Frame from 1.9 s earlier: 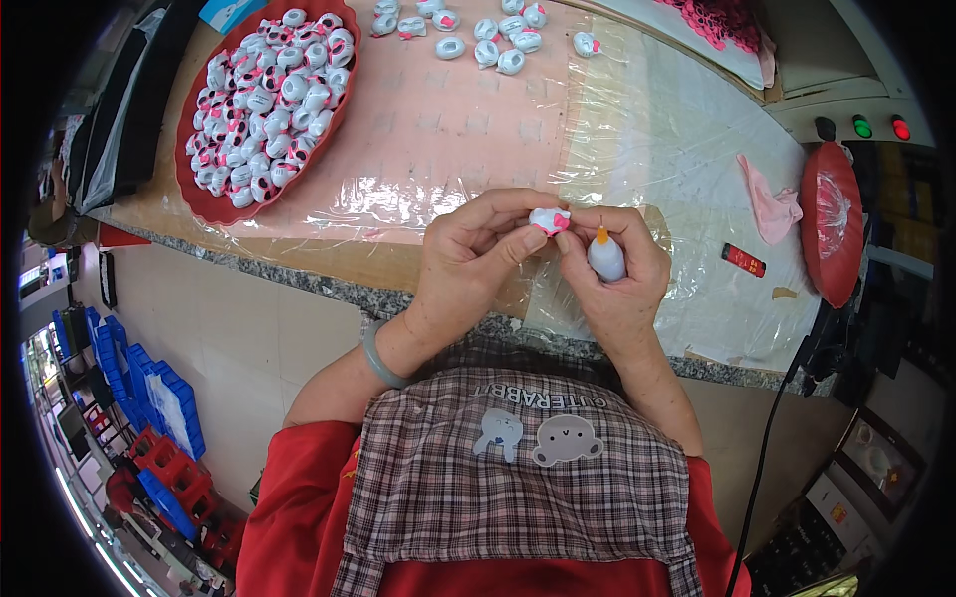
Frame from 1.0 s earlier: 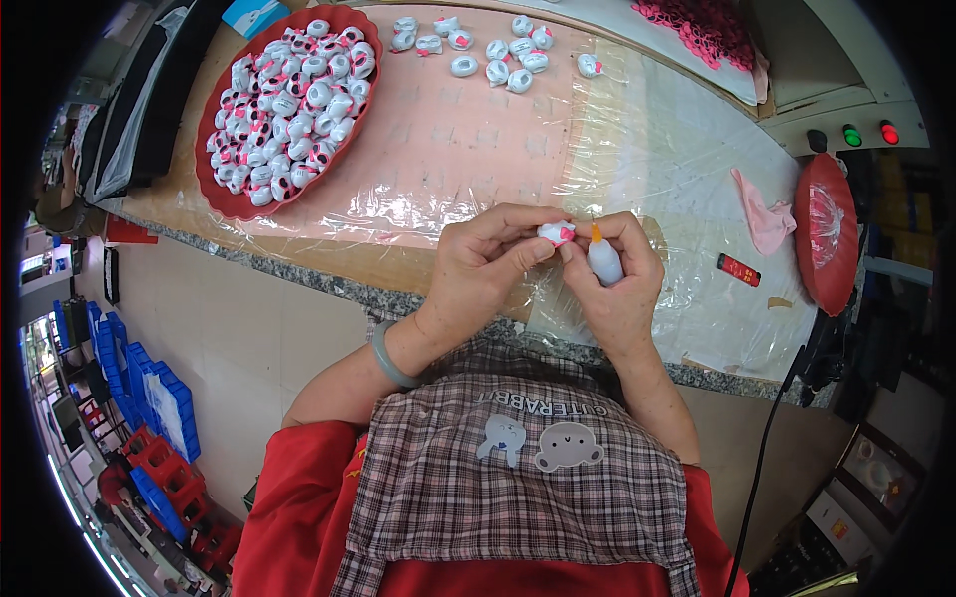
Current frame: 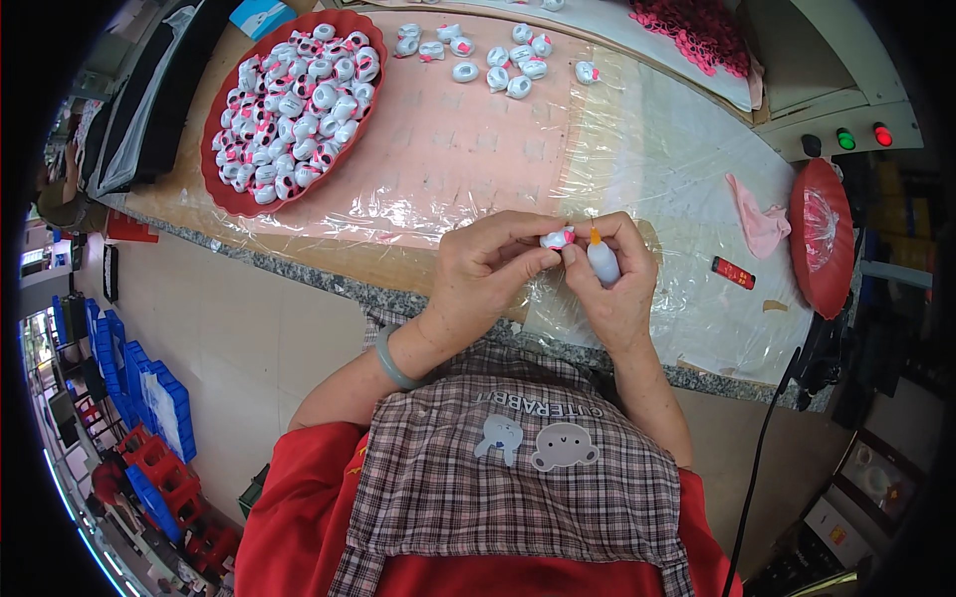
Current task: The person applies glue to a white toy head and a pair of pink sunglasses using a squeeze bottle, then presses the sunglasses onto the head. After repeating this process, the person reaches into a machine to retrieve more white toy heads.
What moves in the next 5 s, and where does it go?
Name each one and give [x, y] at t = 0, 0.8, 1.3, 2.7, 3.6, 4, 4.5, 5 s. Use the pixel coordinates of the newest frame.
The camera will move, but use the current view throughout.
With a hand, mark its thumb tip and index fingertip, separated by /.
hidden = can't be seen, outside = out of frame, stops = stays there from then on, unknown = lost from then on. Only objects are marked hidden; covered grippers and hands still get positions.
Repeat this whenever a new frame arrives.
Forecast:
glue squeeze bottle with orange tip: [602, 260] [615, 255] [617, 257] [613, 260] [648, 247] [653, 250] stops
white toy head with pink bow: [586, 72] [586, 72] [586, 72] [586, 72] [586, 72] [586, 72] [604, 78] [642, 159]
left hand: [552, 253]/[559, 224] [369, 146]/[371, 80] [680, 510]/[651, 477] [646, 477]/[637, 444] [661, 400]/[661, 370] [563, 59]/[584, 52] [604, 92]/[612, 78] [642, 175]/[653, 141]
right hand: [566, 245]/[579, 235] [580, 244]/[576, 237] [580, 243]/[576, 239] [575, 245]/[570, 240] [623, 231]/[611, 229] [644, 225]/[628, 228] [642, 230]/[629, 228] [659, 234]/[651, 205]

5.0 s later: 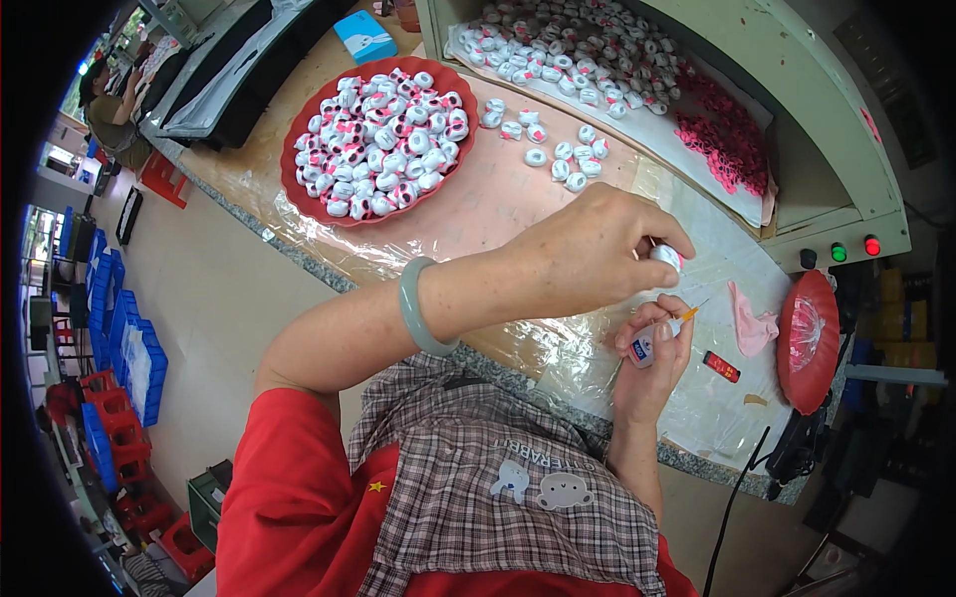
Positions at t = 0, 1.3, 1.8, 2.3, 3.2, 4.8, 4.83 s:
glue squeeze bottle with orange tip: [654, 339] [639, 352] [655, 337] [659, 351] stops
white toy head with pink bow: [665, 261] [632, 316] [565, 300] [567, 316] stops
left hand: [662, 273]/[675, 248] [631, 344]/[653, 313] [560, 312]/[580, 282] [558, 326]/[576, 304] [560, 325]/[574, 302] [555, 319]/[578, 300] [555, 318]/[577, 299]
right hand: [665, 322]/[662, 299] [658, 322]/[663, 300] [648, 337]/[666, 308] [664, 352]/[691, 313] stops

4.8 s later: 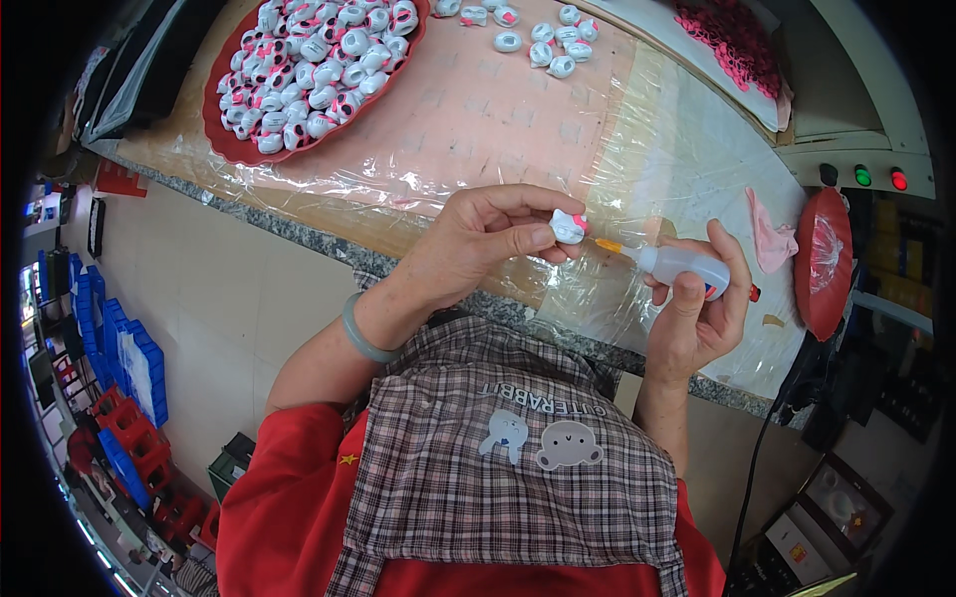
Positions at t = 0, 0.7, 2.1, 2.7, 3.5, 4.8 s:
glue squeeze bottle with orange tip: [681, 270] [680, 266] [723, 147] [740, 61] [764, 109] [723, 194]
bunch of tiny pink sunglasses: hidden hidden hidden hidden [731, 99] [650, 180]
right hand: [690, 271]/[714, 222] [688, 268]/[712, 220] [696, 140]/[709, 137] [718, 59]/[737, 46] [726, 103]/[722, 100] [695, 195]/[693, 191]

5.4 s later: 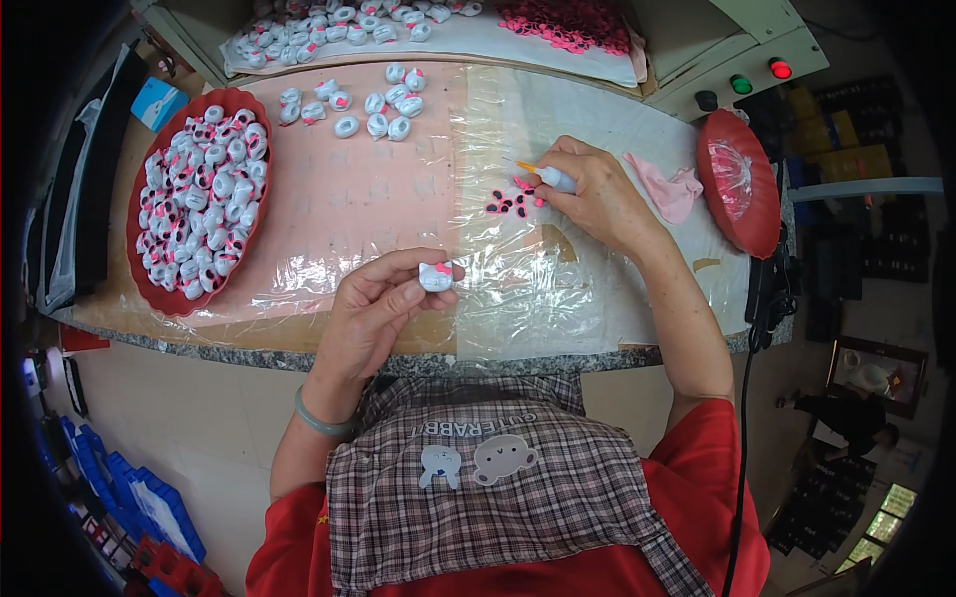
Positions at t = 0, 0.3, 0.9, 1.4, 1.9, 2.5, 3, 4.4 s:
glue squeeze bottle with orange tip: [556, 179] [553, 174] [570, 253] [534, 266] [528, 272] [516, 282] [506, 269] [536, 262]
white toy head with pink bow: [435, 276] [419, 275] [454, 277] [462, 286] [463, 289] [453, 290] [444, 279] [403, 266]
tiny pink sunglasses: hidden hidden [506, 269] [472, 294] [469, 296] [460, 298] [451, 289] [404, 269]
left hand: [418, 284]/[438, 255] [405, 282]/[422, 251] [445, 292]/[450, 254] [458, 304]/[464, 267] [461, 310]/[465, 271] [451, 303]/[458, 269] [436, 292]/[444, 259] [379, 275]/[395, 250]
right hand: [544, 190]/[544, 174] [535, 186]/[538, 173] [515, 270]/[520, 257] [487, 290]/[506, 273] [481, 288]/[503, 278] [467, 296]/[483, 270] [459, 288]/[464, 262] [499, 266]/[496, 260]

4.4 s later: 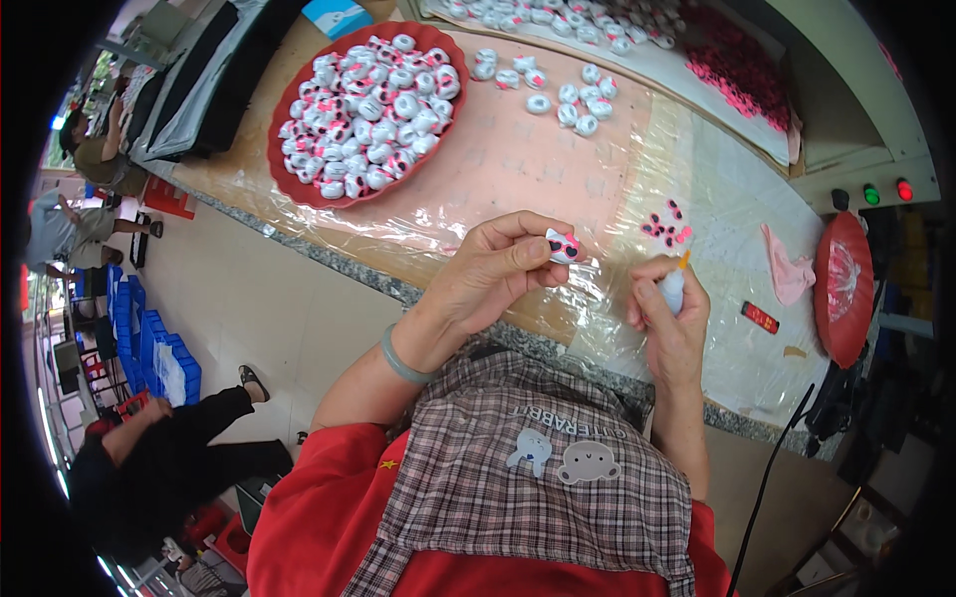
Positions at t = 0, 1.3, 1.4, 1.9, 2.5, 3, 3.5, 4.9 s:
glue squeeze bottle with orange tip: [672, 290] [656, 293] [662, 288] [694, 286] [688, 297] stops
white toy head with pink bow: [538, 103] [562, 191] [573, 216] [591, 260] stops
left hand: [541, 245]/[559, 229] [566, 204]/[574, 182] [565, 225]/[579, 202] [582, 272]/[597, 246] [586, 280]/[600, 244] [586, 279]/[600, 245] [587, 278]/[603, 246] [577, 269]/[597, 246]
right hand: [640, 281]/[638, 275] [658, 282]/[662, 258] [660, 283]/[662, 259] [680, 284]/[708, 247] [693, 299]/[719, 249] stops

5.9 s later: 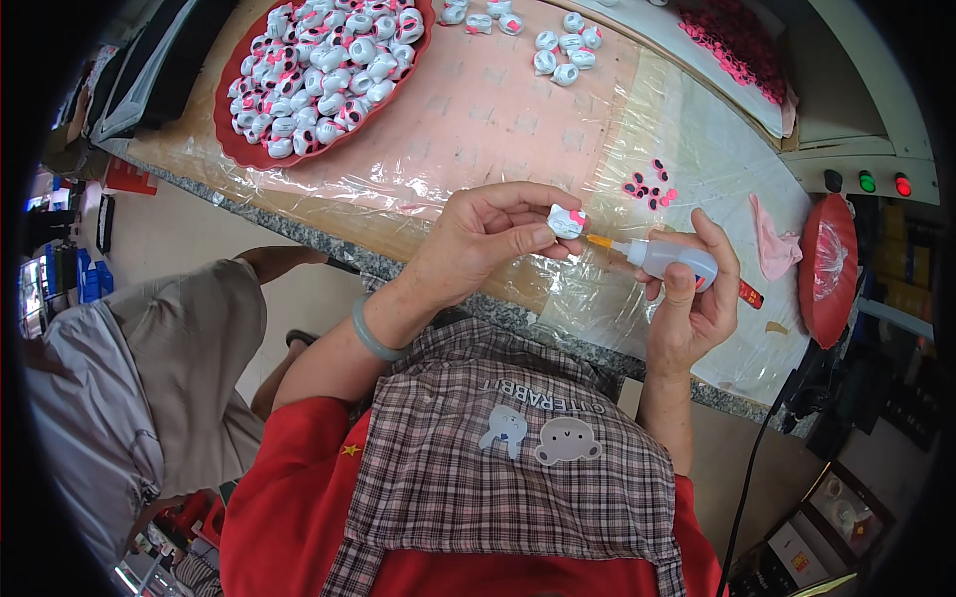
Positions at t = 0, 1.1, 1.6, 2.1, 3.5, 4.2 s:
glue squeeze bottle with orange tip: hidden [701, 235] [658, 200] [657, 193] [641, 242] [625, 251]

